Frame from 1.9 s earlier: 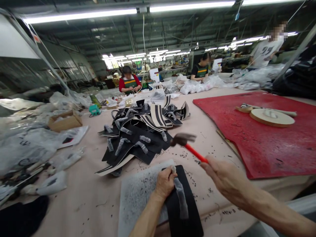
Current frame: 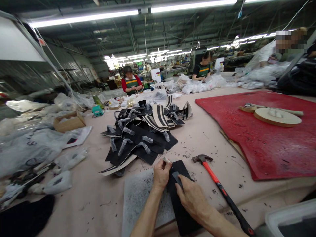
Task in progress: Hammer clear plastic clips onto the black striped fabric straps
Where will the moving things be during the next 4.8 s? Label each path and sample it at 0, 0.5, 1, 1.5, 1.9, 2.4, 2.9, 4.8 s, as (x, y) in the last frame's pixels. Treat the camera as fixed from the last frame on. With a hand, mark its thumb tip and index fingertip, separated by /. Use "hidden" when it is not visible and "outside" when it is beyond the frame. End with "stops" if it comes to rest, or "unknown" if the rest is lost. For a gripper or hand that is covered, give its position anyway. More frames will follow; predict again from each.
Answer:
claw hammer with orange and black handle: (216, 182) (216, 182) (216, 182) (217, 183) (209, 161) (201, 174) (210, 174) (212, 177)
small white-wrapped punch tool: (167, 161) (170, 163) (171, 164) (173, 164) (174, 165) (174, 168) (174, 166) hidden
left hand: (171, 162)/(170, 163) (173, 164)/(173, 163) (174, 166)/(175, 165) (174, 167)/(177, 167) stops
right hand: (179, 184)/(177, 177) (178, 184)/(178, 183) (180, 181)/(178, 180) (214, 185)/(216, 186) (206, 166)/(209, 172) (204, 170)/(207, 177) (210, 175)/(209, 172) unknown

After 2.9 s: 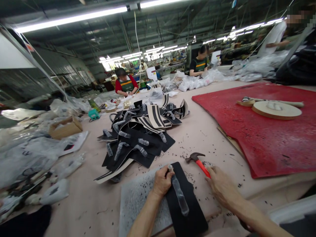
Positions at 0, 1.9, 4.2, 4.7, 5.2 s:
small white-wrapped punch tool: (170, 169) hidden hidden hidden (150, 174)
black and cream striped panel with wrapped handle: (184, 199) hidden hidden hidden (177, 203)

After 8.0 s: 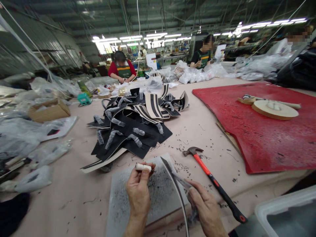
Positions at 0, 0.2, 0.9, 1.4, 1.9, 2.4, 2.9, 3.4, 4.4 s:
small white-wrapped punch tool: (144, 168) (146, 164) (161, 166) (162, 167) (159, 166) (160, 166) (161, 168) stops
left hand: (147, 168)/(145, 165) (148, 164)/(147, 162) (163, 165)/(164, 164) (166, 167)/(166, 166) (163, 166)/(162, 166) (164, 166)/(163, 166) (164, 167)/(165, 166) stops

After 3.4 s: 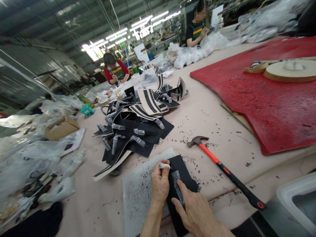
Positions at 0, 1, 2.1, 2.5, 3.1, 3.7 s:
claw hammer with orange and black handle: (218, 163) (218, 163) (217, 169) (201, 178) (208, 173) (204, 181)
small white-wrapped punch tool: (164, 166) (164, 166) (168, 165) (170, 166) stops
black and cream striped panel with wrapped handle: (182, 194) (182, 194) (184, 201) stops
left hand: (167, 165)/(168, 163) (167, 166)/(167, 163) (170, 167)/(174, 164) stops
right hand: (177, 197)/(177, 181) (176, 197)/(177, 181) (209, 165)/(212, 169) (200, 180)/(205, 183) (207, 180)/(210, 183) (204, 186)/(207, 190)

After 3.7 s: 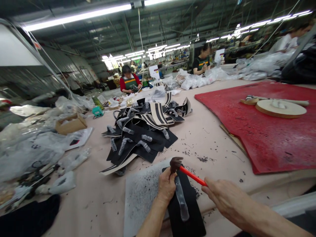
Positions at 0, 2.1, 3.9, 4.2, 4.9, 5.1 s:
claw hammer with orange and black handle: (203, 184) (213, 173) stops
small white-wrapped punch tool: (174, 172) (154, 174) hidden (155, 175) (154, 173) (152, 171)
black and cream striped panel with wrapped handle: (166, 137) (166, 137) (166, 137) (166, 137) (165, 140) (171, 148)
left hand: (174, 172)/(177, 172) (155, 173)/(155, 172) unknown

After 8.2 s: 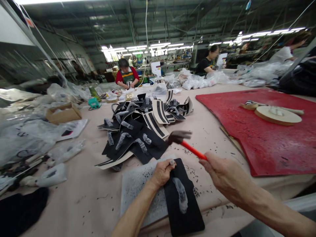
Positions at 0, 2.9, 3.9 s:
small white-wrapped punch tool: (172, 163) (156, 162) (154, 161)
black and cream striped panel with wrapped handle: (183, 197) (187, 177) (188, 179)
left hand: (174, 164)/(177, 167) (159, 163)/(160, 163) (156, 161)/(157, 161)
right hand: (202, 163)/(207, 169) (197, 164)/(188, 160) (183, 167)/(188, 170)

